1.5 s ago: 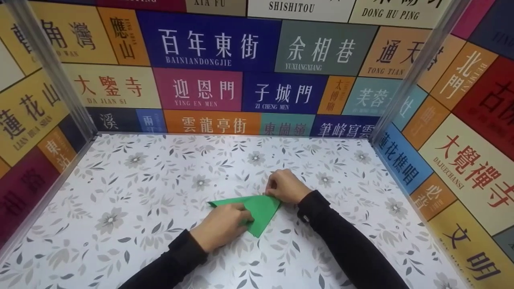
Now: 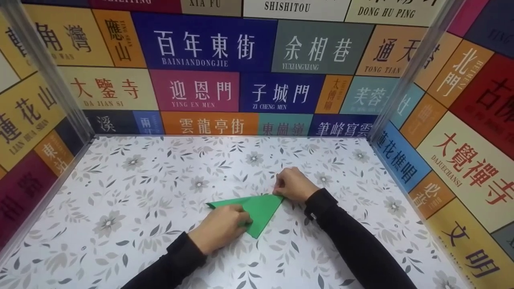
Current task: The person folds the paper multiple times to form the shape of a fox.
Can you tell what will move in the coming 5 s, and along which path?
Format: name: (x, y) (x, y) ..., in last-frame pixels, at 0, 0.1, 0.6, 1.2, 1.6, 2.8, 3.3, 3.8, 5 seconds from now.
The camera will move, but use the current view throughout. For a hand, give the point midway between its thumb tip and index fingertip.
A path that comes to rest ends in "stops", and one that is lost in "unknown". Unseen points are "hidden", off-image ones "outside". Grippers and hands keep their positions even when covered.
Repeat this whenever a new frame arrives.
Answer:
left hand: (255, 220) (255, 221) (255, 220) (255, 221) (255, 221) (255, 222) (255, 221) (254, 220) (251, 195)
right hand: (280, 188) (280, 188) (284, 188) (291, 187) (295, 186) (272, 201) (267, 210) (267, 213) (268, 214)

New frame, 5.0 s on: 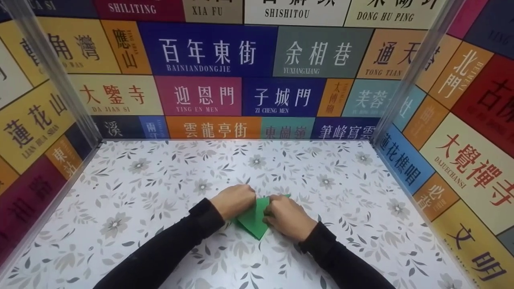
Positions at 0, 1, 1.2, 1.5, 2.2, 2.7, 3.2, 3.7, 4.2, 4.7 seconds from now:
left hand: (253, 198) (249, 200) (247, 202) (244, 203) (242, 205) (236, 207) (233, 205) (231, 207) (228, 206) (227, 206)

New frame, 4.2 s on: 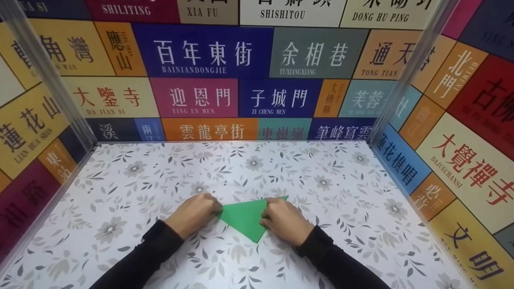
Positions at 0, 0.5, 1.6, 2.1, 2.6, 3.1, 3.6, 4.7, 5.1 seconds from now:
left hand: (225, 209) (224, 209) (218, 209) (213, 209) (211, 209) (209, 208) (209, 201) (246, 210) (247, 212)

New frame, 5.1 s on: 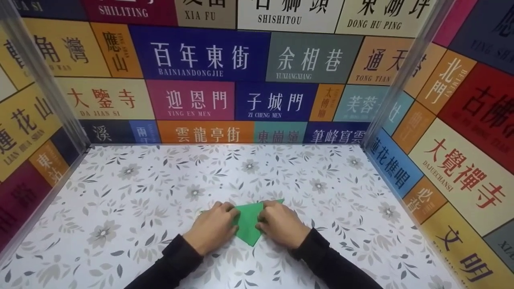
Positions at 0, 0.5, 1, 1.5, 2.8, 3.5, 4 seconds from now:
green origami paper: (247, 220) (247, 220) (246, 220) (245, 220) (243, 220) (243, 217) (245, 209)
left hand: (243, 215) (243, 216) (243, 217) (242, 214) (233, 207) (233, 203) (232, 197)
right hand: (263, 221) (263, 220) (258, 227) (256, 231) (256, 231) (260, 219) (267, 194)

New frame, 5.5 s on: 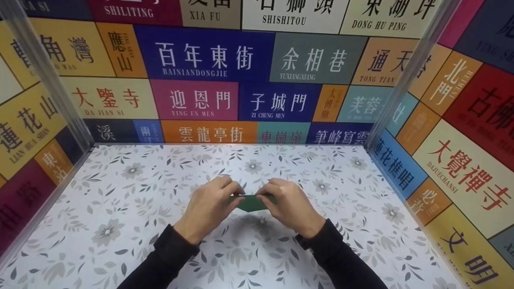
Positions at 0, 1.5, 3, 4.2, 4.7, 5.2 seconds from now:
green origami paper: (251, 202) (255, 198) (258, 193) (254, 200) (254, 206) (251, 203)
left hand: (247, 194) (228, 182) (216, 174) (248, 192) (254, 196) (253, 194)
right hand: (263, 193) (271, 189) (278, 185) (269, 191) (262, 195) (258, 193)

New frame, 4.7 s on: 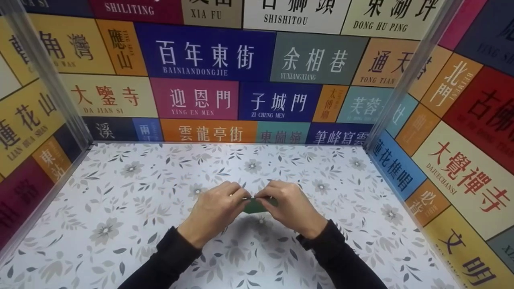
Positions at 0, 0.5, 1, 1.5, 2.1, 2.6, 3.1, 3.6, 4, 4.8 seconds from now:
green origami paper: (254, 206) (251, 203) (250, 203) (248, 200) (245, 194) (239, 192) (231, 185) (223, 178) (226, 180) (239, 197)
left hand: (254, 196) (252, 194) (251, 192) (246, 189) (241, 185) (234, 180) (225, 175) (213, 170) (215, 171) (232, 182)
right hand: (262, 195) (258, 192) (257, 192) (261, 189) (265, 184) (270, 181) (278, 175) (288, 171) (285, 173) (277, 174)

